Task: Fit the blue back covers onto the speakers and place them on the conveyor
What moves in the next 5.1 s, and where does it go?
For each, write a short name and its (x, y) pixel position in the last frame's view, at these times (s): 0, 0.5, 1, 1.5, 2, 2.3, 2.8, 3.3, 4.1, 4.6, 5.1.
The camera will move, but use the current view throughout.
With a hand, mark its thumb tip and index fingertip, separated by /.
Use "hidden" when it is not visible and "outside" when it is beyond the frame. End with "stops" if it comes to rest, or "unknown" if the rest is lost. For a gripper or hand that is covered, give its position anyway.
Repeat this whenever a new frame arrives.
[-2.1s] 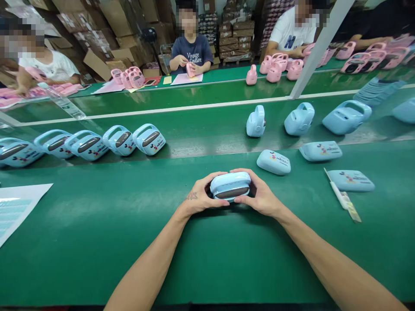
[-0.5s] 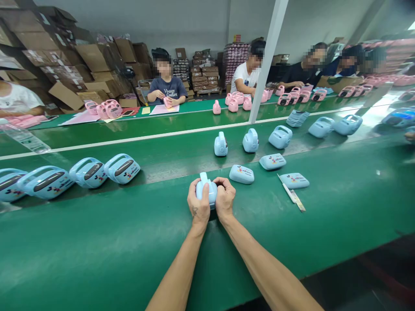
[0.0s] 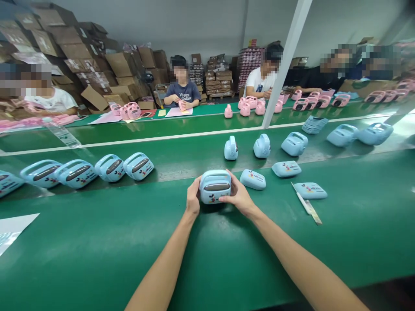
blue speaker with handle: (215, 187) (217, 191) (216, 192) (206, 181) (176, 160) (166, 162) stops
blue speaker with handle: (231, 149) (231, 149) (231, 149) (231, 149) (231, 149) (231, 149) (231, 143) (210, 165) (196, 180) (194, 184) (194, 184)
blue Mickey-print cover: (287, 168) (287, 168) (287, 168) (287, 168) (287, 168) (287, 168) (287, 168) (287, 168) (287, 168) (269, 167) (271, 168)
left hand: (200, 178)/(209, 177) (200, 178)/(212, 184) (211, 188)/(211, 182) (197, 180)/(201, 183) (185, 163)/(169, 159) (185, 157)/(176, 153) (229, 148)/(224, 144) (175, 165)/(184, 158) (181, 184)/(184, 175) (185, 185)/(188, 176) (183, 184)/(188, 176)
right hand: (219, 200)/(220, 175) (227, 178)/(220, 183) (237, 171)/(225, 174) (254, 187)/(245, 176) (252, 185)/(246, 173) (252, 187)/(244, 174) (254, 187)/(244, 172) (255, 187)/(240, 176) (288, 172)/(275, 153) (276, 179)/(266, 165) (280, 178)/(272, 165)

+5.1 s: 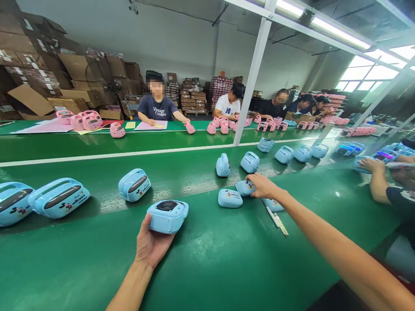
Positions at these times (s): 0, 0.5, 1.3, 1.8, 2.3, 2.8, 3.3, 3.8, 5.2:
blue speaker with handle: (167, 216) (167, 217) (169, 217) (169, 216) (169, 221) (180, 228) (184, 232) (187, 235) (184, 236)
blue Mickey-print cover: (246, 187) (245, 187) (250, 188) (261, 183) (202, 211) (192, 225) (192, 231) (196, 235) (195, 234)
left hand: (153, 213)/(160, 202) (154, 216)/(157, 202) (156, 214)/(161, 201) (158, 214)/(161, 202) (165, 219)/(162, 206) (185, 226)/(177, 207) (185, 230)/(184, 211) (186, 229)/(188, 214) (194, 230)/(183, 213)
right hand: (253, 195)/(246, 183) (253, 198)/(246, 184) (256, 201)/(248, 187) (269, 180)/(252, 176) (206, 206)/(199, 198) (185, 247)/(192, 207) (190, 260)/(189, 216) (190, 270)/(189, 216) (188, 271)/(187, 223)

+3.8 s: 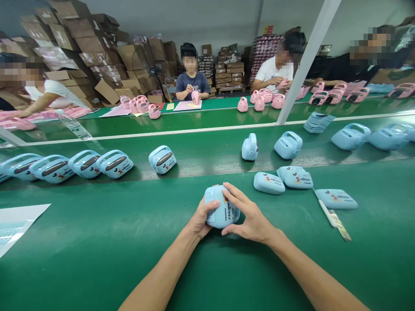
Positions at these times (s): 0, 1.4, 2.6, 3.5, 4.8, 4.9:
blue speaker with handle: (219, 206) (218, 205) (224, 201) hidden (175, 157) (175, 157)
blue speaker with handle: (250, 148) (250, 148) (250, 148) (250, 148) (240, 143) (237, 149)
blue Mickey-print cover: (228, 208) (228, 206) (226, 212) hidden (180, 162) (180, 162)
blue Mickey-print cover: (268, 182) (268, 182) (268, 182) (262, 180) (269, 172) (257, 178)
left hand: (219, 201)/(220, 188) (227, 203)/(216, 187) (225, 218)/(221, 190) unknown
right hand: (221, 235)/(222, 190) (219, 236)/(221, 196) (229, 217)/(226, 187) (260, 189)/(255, 174) (277, 166)/(257, 167) (266, 169)/(249, 171)

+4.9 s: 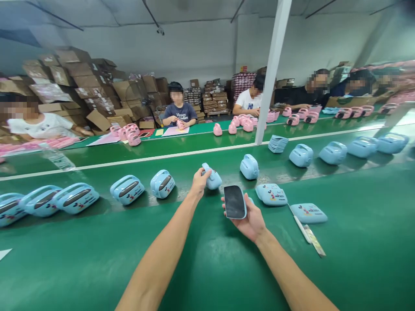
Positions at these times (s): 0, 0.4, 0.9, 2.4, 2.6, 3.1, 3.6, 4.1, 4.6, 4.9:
blue speaker with handle: (213, 176) (185, 218) (197, 233) (194, 238) (192, 240) (192, 238) (196, 236) (203, 238) (205, 236) (205, 234)
blue Mickey-print cover: (234, 202) (224, 215) (209, 231) (206, 237) (205, 238) (204, 237) (205, 238) (203, 250) (207, 249) (205, 244)
right hand: (244, 192)/(230, 195) (231, 206)/(222, 205) (201, 248)/(207, 215) (204, 268)/(201, 225) (205, 267)/(201, 226) (198, 272)/(198, 225) (202, 269)/(201, 219) (211, 233)/(213, 208) (208, 237)/(212, 220) (209, 239)/(212, 214)

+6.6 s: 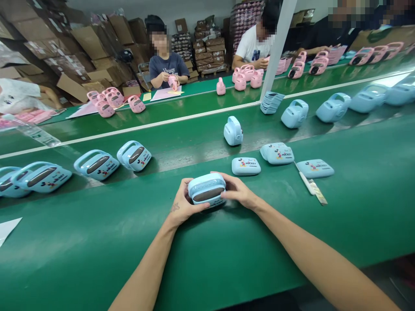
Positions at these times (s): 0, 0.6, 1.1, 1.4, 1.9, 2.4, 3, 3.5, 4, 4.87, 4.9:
blue speaker with handle: (207, 190) (208, 190) (210, 191) (210, 190) (199, 183) (165, 148) (146, 156) stops
blue speaker with handle: (233, 131) (233, 131) (233, 131) (233, 131) (233, 131) (233, 131) (233, 131) (225, 123) (187, 178) (183, 199) (182, 200)
blue Mickey-print cover: (209, 202) (213, 200) (212, 203) (213, 201) (204, 192) (171, 155) (153, 160) stops
blue Mickey-print cover: (278, 153) (278, 153) (278, 153) (278, 153) (278, 153) (278, 153) (271, 151) (270, 145) (222, 172) (202, 194) (201, 195)
left hand: (209, 205)/(197, 184) (219, 205)/(210, 181) (190, 182)/(207, 177) (188, 181)/(206, 180) (178, 171)/(193, 174) (178, 155)/(160, 153) (203, 151)/(194, 139) (221, 137)/(212, 128) (181, 174)/(188, 168) (194, 185)/(202, 179) (194, 186)/(203, 180)
right hand: (219, 194)/(209, 175) (227, 165)/(212, 180) (231, 166)/(214, 178) (232, 167)/(215, 178) (220, 179)/(213, 168) (240, 175)/(233, 156) (278, 165)/(268, 146) (273, 151)/(259, 139) (223, 171)/(213, 165) (206, 211)/(203, 174) (205, 213)/(203, 175)

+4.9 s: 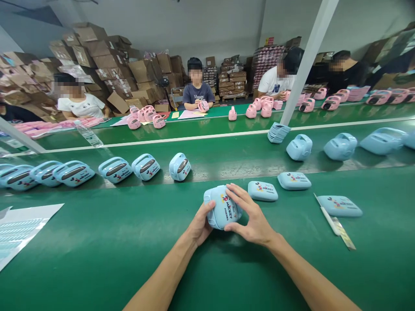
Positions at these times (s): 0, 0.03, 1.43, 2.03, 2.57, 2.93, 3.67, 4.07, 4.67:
blue speaker with handle: (219, 207) (219, 208) (216, 210) (214, 209) (219, 201) (219, 203) (225, 201) (222, 205) (222, 205)
blue Mickey-print cover: (226, 208) (226, 208) (226, 211) (223, 209) (217, 209) (217, 211) (226, 213) (222, 217) (220, 216)
left hand: (214, 199)/(221, 195) (215, 200)/(222, 196) (226, 209)/(215, 192) (223, 205)/(214, 192) (219, 209)/(208, 190) (218, 205)/(211, 190) (224, 212)/(216, 189) (230, 214)/(218, 190) (202, 186)/(219, 194)
right hand: (224, 227)/(225, 190) (223, 228)/(225, 190) (224, 238)/(224, 199) (218, 235)/(221, 196) (228, 209)/(228, 193) (228, 213)/(232, 196) (231, 216)/(232, 192) (234, 218)/(229, 193) (224, 216)/(229, 194)

